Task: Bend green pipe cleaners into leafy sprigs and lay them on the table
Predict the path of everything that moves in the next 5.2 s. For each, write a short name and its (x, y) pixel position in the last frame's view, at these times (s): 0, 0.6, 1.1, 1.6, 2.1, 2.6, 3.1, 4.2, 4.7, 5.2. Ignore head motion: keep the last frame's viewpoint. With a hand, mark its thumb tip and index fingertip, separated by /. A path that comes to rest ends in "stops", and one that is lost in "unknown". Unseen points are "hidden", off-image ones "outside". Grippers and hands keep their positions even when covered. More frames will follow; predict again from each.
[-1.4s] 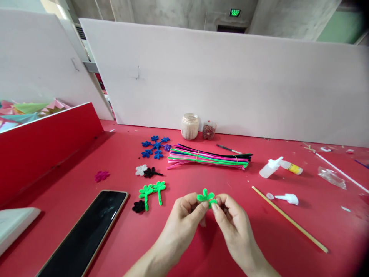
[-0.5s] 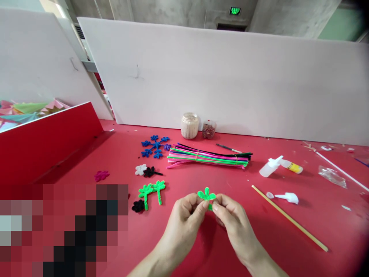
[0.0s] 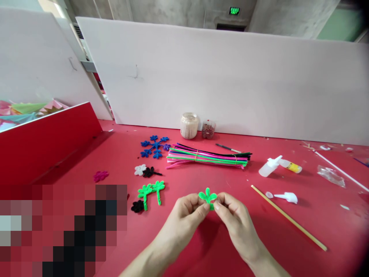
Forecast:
green pipe cleaner sprig: (208, 199) (204, 197) (204, 198) (206, 199) (206, 200) (206, 199) (211, 200) (211, 203) (218, 208) (201, 193)
left hand: (212, 203)/(212, 213) (209, 201)/(206, 212) (209, 200)/(207, 212) (211, 204)/(210, 213) (211, 204)/(208, 214) (209, 204)/(206, 214) (208, 209)/(209, 223) (211, 209)/(212, 219) (210, 217)/(209, 234) (204, 197)/(201, 208)
right hand: (215, 201)/(215, 211) (223, 195)/(217, 196) (216, 210)/(210, 205) (215, 210)/(211, 208) (214, 213)/(208, 208) (213, 213)/(209, 209) (214, 210)/(215, 218) (218, 214)/(214, 216) (215, 213)/(223, 223) (211, 198)/(209, 201)

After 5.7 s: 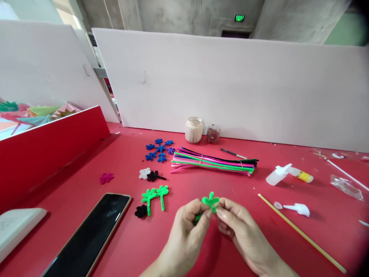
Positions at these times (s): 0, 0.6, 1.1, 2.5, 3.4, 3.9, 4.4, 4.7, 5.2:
green pipe cleaner sprig: (210, 203) (211, 203) (210, 203) (212, 205) (217, 213) (218, 218) (208, 205) (213, 203) (215, 201)
left hand: (215, 211)/(219, 221) (214, 212)/(220, 215) (215, 211)/(220, 215) (217, 211)/(220, 222) (210, 210)/(214, 219) (223, 224)/(221, 224) (213, 211)/(214, 219) (213, 215)/(223, 216) (214, 208)/(214, 206)
right hand: (217, 209)/(215, 216) (216, 208)/(214, 211) (216, 209)/(214, 213) (219, 210)/(220, 219) (224, 209)/(228, 218) (222, 208)/(221, 217) (217, 219)/(209, 209) (217, 214)/(211, 203) (219, 210)/(213, 216)

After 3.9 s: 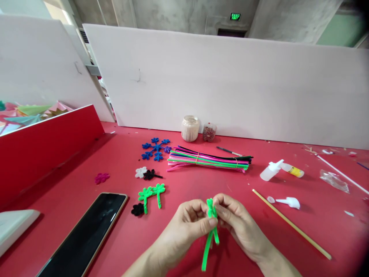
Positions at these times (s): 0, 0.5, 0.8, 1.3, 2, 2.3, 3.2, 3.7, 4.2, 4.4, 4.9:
green pipe cleaner sprig: (212, 213) (203, 201) (208, 199) (210, 197) (210, 199) (207, 200) (202, 198) (206, 202) (202, 198) (204, 200) (207, 204)
left hand: (217, 218)/(216, 218) (208, 207)/(209, 214) (208, 210)/(218, 211) (209, 203)/(209, 202) (206, 204)/(212, 210) (207, 203)/(208, 214) (201, 199)/(206, 206) (207, 203)/(211, 211) (204, 200)/(207, 209) (206, 202)/(210, 214) (209, 205)/(205, 221)
right hand: (216, 204)/(216, 212) (212, 214)/(204, 205) (212, 210)/(206, 199) (213, 206)/(208, 211) (213, 207)/(211, 213) (212, 210)/(209, 218) (215, 211)/(214, 219) (205, 213)/(217, 226) (211, 210)/(210, 221) (216, 205)/(215, 213) (221, 203)/(215, 205)

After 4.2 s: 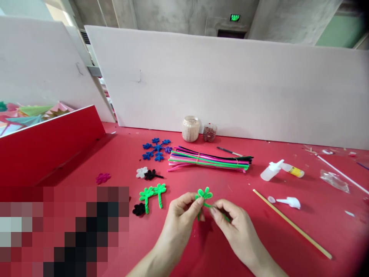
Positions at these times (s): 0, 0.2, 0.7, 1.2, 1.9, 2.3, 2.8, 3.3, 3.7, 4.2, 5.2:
green pipe cleaner sprig: (204, 198) (205, 199) (209, 204) (214, 210) (211, 203) (211, 207) (210, 206) (209, 205) (210, 205) (210, 204) (204, 196)
left hand: (205, 200)/(209, 208) (207, 202)/(211, 214) (210, 205)/(207, 220) (219, 214)/(213, 232) (212, 207)/(219, 227) (210, 204)/(223, 215) (212, 208)/(220, 219) (213, 204)/(219, 220) (211, 205)/(219, 213) (211, 204)/(218, 213) (205, 198)/(209, 209)
right hand: (212, 209)/(211, 220) (217, 205)/(216, 213) (222, 202)/(216, 205) (218, 207)/(222, 220) (223, 203)/(224, 220) (216, 215)/(219, 229) (215, 215)/(220, 228) (217, 211)/(222, 225) (220, 211)/(224, 223) (219, 210)/(222, 222) (219, 209)/(219, 220)

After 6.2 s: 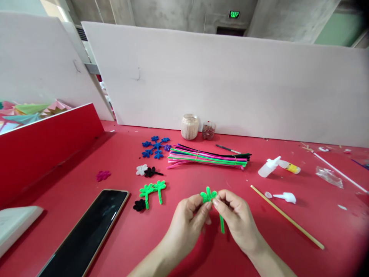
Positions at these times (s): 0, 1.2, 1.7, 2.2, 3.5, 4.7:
left hand: (212, 203)/(211, 218) (209, 201)/(207, 214) (207, 205)/(209, 218) (208, 200)/(212, 209) (213, 200)/(214, 213) (215, 203)/(217, 212)
right hand: (214, 199)/(218, 211) (213, 200)/(211, 209) (213, 200)/(211, 206) (211, 203)/(212, 211) (213, 200)/(212, 208) (215, 201)/(218, 214)

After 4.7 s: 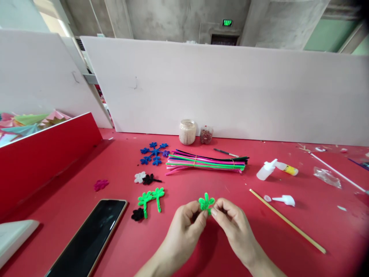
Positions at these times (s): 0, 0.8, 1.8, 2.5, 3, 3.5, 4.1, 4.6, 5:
left hand: (213, 210)/(216, 218) (214, 210)/(220, 207) (217, 210)/(227, 221) (215, 214)/(212, 231) (209, 209)/(212, 222) (212, 212)/(216, 227) (212, 212)/(213, 230) (213, 211)/(211, 227) (214, 211)/(217, 219)
right hand: (214, 207)/(217, 220) (215, 213)/(217, 217) (215, 207)/(215, 224) (216, 208)/(221, 222) (219, 216)/(216, 211) (217, 211)/(220, 222) (218, 211)/(221, 222) (217, 207)/(221, 221) (213, 212)/(215, 221)

